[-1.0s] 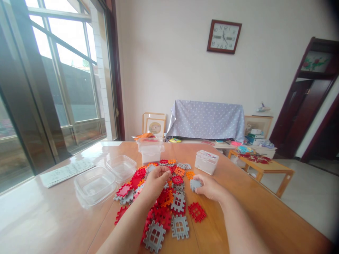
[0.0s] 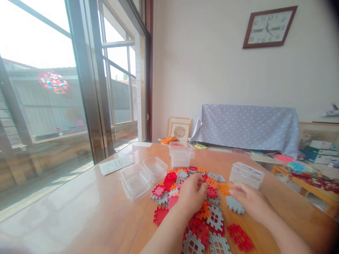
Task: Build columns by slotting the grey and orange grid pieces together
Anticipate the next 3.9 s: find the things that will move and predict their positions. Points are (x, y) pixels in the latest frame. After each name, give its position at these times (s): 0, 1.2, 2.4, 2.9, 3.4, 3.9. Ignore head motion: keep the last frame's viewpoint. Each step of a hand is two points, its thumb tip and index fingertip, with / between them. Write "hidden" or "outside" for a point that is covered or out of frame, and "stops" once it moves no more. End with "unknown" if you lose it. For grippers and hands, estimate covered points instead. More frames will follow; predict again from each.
left hand: (206, 185)/(206, 184) (203, 197)/(204, 196) (197, 178)/(198, 182) (187, 173)/(190, 172) (200, 190)/(199, 184) (186, 187)/(190, 188)
right hand: (231, 192)/(231, 190) (233, 185)/(232, 186) (227, 192)/(221, 187) (231, 188)/(224, 183) (218, 192)/(212, 185) (219, 190)/(214, 185)

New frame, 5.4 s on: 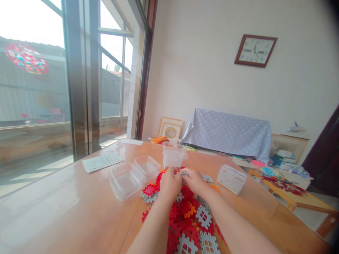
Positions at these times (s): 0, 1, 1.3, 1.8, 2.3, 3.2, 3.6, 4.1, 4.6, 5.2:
grey grid piece: (184, 173) (215, 185) (225, 198) (226, 200) (229, 203) (229, 203) (229, 203) (229, 203) (229, 203) hidden
grey grid piece: hidden hidden hidden hidden hidden hidden (197, 180) (213, 188) (222, 186) (227, 199)
left hand: (179, 175)/(179, 173) (198, 183)/(195, 178) (195, 179)/(193, 179) (195, 179)/(192, 179) (181, 176)/(183, 176) (182, 182)/(182, 180) (192, 180)/(191, 176) (206, 189)/(200, 185) (205, 185)/(200, 184) (200, 181)/(196, 182)
right hand: (185, 176)/(179, 173) (212, 193)/(210, 179) (224, 202)/(220, 190) (223, 207)/(219, 197) (221, 193)/(219, 186) (207, 196)/(203, 191) (203, 202)/(197, 198) (207, 195)/(206, 179) (219, 193)/(217, 181) (227, 204)/(220, 195)

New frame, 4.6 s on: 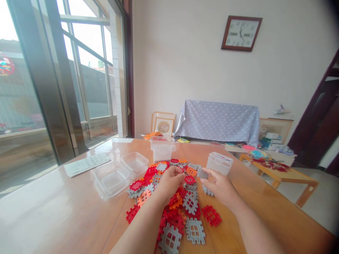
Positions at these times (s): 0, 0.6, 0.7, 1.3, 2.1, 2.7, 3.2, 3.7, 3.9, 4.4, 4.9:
grey grid piece: (202, 174) (209, 185) (209, 186) (212, 186) stops
left hand: (186, 175)/(183, 174) (182, 172)/(180, 173) (182, 172)/(180, 173) (174, 172)/(174, 171) (167, 171)/(169, 173) unknown
right hand: (203, 180)/(201, 169) (211, 189)/(205, 182) (211, 190)/(204, 184) (211, 178)/(207, 173) (197, 181)/(193, 180) (194, 187)/(188, 186) (188, 185)/(189, 192) (186, 185)/(187, 190) (185, 185)/(187, 190) (181, 184)/(181, 185) (189, 173)/(188, 175)

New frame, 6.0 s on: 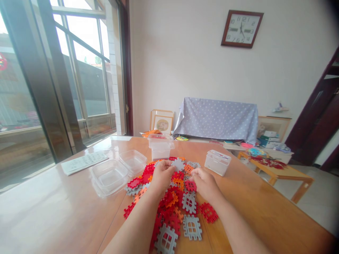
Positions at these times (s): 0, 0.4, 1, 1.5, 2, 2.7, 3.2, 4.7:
grey grid piece: (179, 164) (180, 167) (203, 172) (208, 182) (208, 182) (207, 185) stops
grey grid piece: (158, 164) (158, 164) (158, 164) (158, 164) (158, 164) hidden hidden (205, 172)
left hand: (178, 167)/(175, 166) (177, 168)/(176, 167) (186, 173)/(184, 171) (183, 171)/(181, 171) (183, 170)/(181, 171) (170, 165)/(169, 164) (163, 173)/(165, 166) (184, 170)/(180, 169)
right hand: (193, 174)/(190, 176) (190, 178)/(186, 176) (202, 179)/(200, 167) (208, 187)/(205, 181) (209, 190)/(204, 177) (208, 178)/(205, 170) (200, 174)/(196, 173) (207, 179)/(204, 167)

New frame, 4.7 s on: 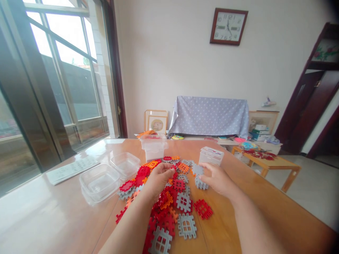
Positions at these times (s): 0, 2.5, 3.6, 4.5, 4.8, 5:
grey grid piece: (198, 170) hidden hidden hidden (202, 179) (202, 179)
grey window grid piece: hidden hidden hidden hidden (166, 179) (173, 182)
left hand: (176, 170)/(173, 169) (161, 179)/(162, 181) (153, 158)/(154, 162) (144, 158)/(150, 163) (152, 164)/(154, 169) (154, 170)/(156, 172)
right hand: (200, 177)/(197, 165) (167, 164)/(169, 162) (158, 163)/(158, 164) (160, 172)/(157, 169) (171, 181)/(169, 181) (176, 185)/(174, 184)

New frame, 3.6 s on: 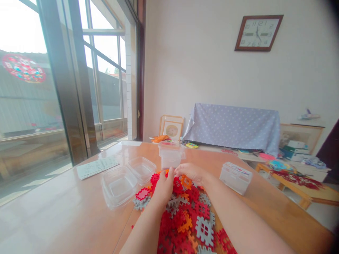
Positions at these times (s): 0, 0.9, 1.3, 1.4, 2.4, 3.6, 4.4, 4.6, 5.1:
grey window grid piece: hidden hidden (185, 194) (193, 199) (191, 211) (198, 213) stops
grey grid piece: hidden hidden hidden hidden (179, 182) (231, 199) (231, 204) stops
left hand: (173, 168)/(172, 172) (164, 167)/(168, 171) (171, 174)/(173, 180) (173, 181)/(174, 183) (178, 177)/(175, 178) (200, 188)/(196, 188) (185, 179)/(182, 179) (173, 178)/(173, 178) (176, 187)/(172, 186)
right hand: (178, 174)/(176, 174) (178, 184)/(175, 181) (192, 198)/(189, 197) (198, 205)/(195, 203) (192, 226)/(186, 208) (235, 204)/(227, 190) (230, 196)/(224, 186) (214, 198)/(211, 192) (196, 236)/(190, 203)

